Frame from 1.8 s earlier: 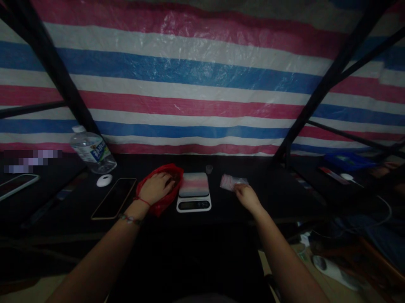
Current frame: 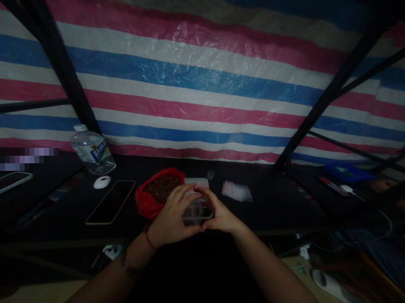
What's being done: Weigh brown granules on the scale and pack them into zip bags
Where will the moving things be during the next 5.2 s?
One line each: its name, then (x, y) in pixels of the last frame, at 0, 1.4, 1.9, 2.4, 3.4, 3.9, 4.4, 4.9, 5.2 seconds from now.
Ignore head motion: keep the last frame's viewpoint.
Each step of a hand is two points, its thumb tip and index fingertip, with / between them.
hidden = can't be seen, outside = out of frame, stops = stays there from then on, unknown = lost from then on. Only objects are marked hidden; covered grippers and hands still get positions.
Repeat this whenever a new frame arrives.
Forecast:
small clear zip bag: (197, 210) (197, 210) (225, 196) stops
small clear measuring cup: (211, 175) (211, 175) (211, 175) (215, 167) (166, 185) (170, 182) (164, 183) (167, 179) (168, 178)
left hand: (203, 228)/(202, 197) (189, 213)/(194, 202) (195, 179)/(196, 178) (218, 172)/(216, 170) (165, 195)/(170, 182) (172, 191)/(175, 184) (168, 188)/(171, 185) (170, 184)/(169, 181) (171, 183)/(167, 180)
right hand: (202, 230)/(198, 190) (202, 215)/(193, 205) (220, 201)/(222, 189) stops

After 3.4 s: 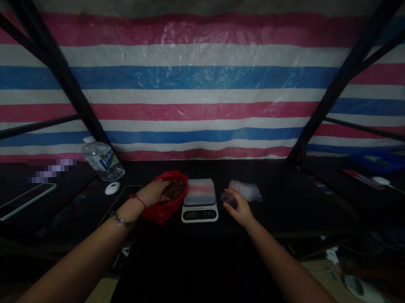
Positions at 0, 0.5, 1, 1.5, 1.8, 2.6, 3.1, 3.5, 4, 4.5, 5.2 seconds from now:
small clear measuring cup: (170, 189) (173, 185) (167, 186) (171, 182) (172, 181) (186, 180) (201, 187) stops
left hand: (169, 199)/(173, 185) (175, 194)/(178, 187) (171, 191)/(174, 188) (173, 187)/(173, 184) (174, 186)/(171, 183) (191, 184)/(192, 176) (181, 179)/(182, 176) (176, 191)/(174, 176) (175, 187)/(178, 187) (172, 187)/(175, 188) (205, 185)/(206, 188)

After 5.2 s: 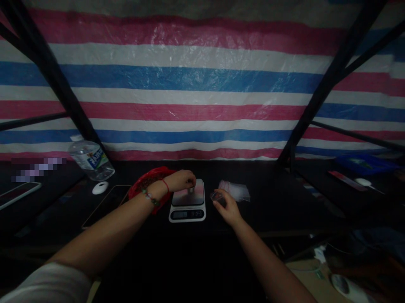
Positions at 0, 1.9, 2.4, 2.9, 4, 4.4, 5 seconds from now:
left hand: (194, 185)/(195, 188) (165, 188)/(169, 187) (163, 187)/(167, 185) unknown

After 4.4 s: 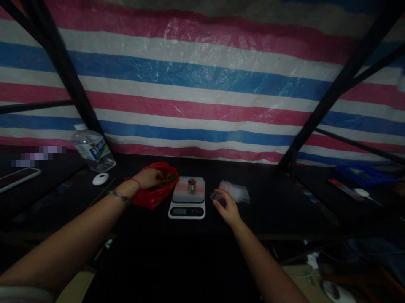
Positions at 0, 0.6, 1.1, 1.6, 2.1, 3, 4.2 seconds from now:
left hand: (161, 183)/(163, 183) (159, 186)/(162, 186) (175, 177)/(178, 177) (192, 182)/(195, 184) (193, 183)/(198, 182) (194, 181)/(196, 183) (189, 175)/(190, 176)

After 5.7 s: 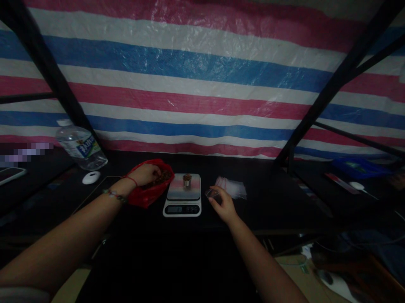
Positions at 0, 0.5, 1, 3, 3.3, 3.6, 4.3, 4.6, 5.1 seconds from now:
left hand: (159, 177)/(161, 179) (174, 173)/(177, 174) (185, 174)/(189, 175) unknown

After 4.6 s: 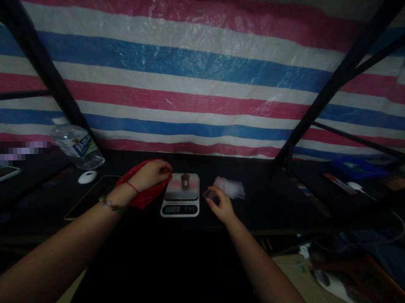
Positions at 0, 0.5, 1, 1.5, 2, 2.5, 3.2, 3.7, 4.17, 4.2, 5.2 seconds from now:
small clear zip bag: (209, 194) (209, 194) (209, 195) (209, 194) (209, 194) (209, 195) (209, 195) (208, 195) (208, 195) (208, 195) (187, 203)
left hand: (169, 174)/(173, 173) (182, 177)/(186, 176) (183, 176)/(186, 174) (182, 177)/(186, 174) (176, 177)/(183, 173) (178, 173)/(181, 172) (186, 174)/(189, 172) (164, 186)/(164, 190) unknown
right hand: (208, 199)/(208, 189) (208, 199)/(208, 189) (208, 199)/(208, 189) (208, 199)/(208, 189) (208, 199)/(208, 189) (208, 199)/(208, 189) (208, 199)/(208, 189) (207, 199)/(207, 190) (207, 200)/(208, 189) (207, 200)/(208, 189) (181, 214)/(185, 190)

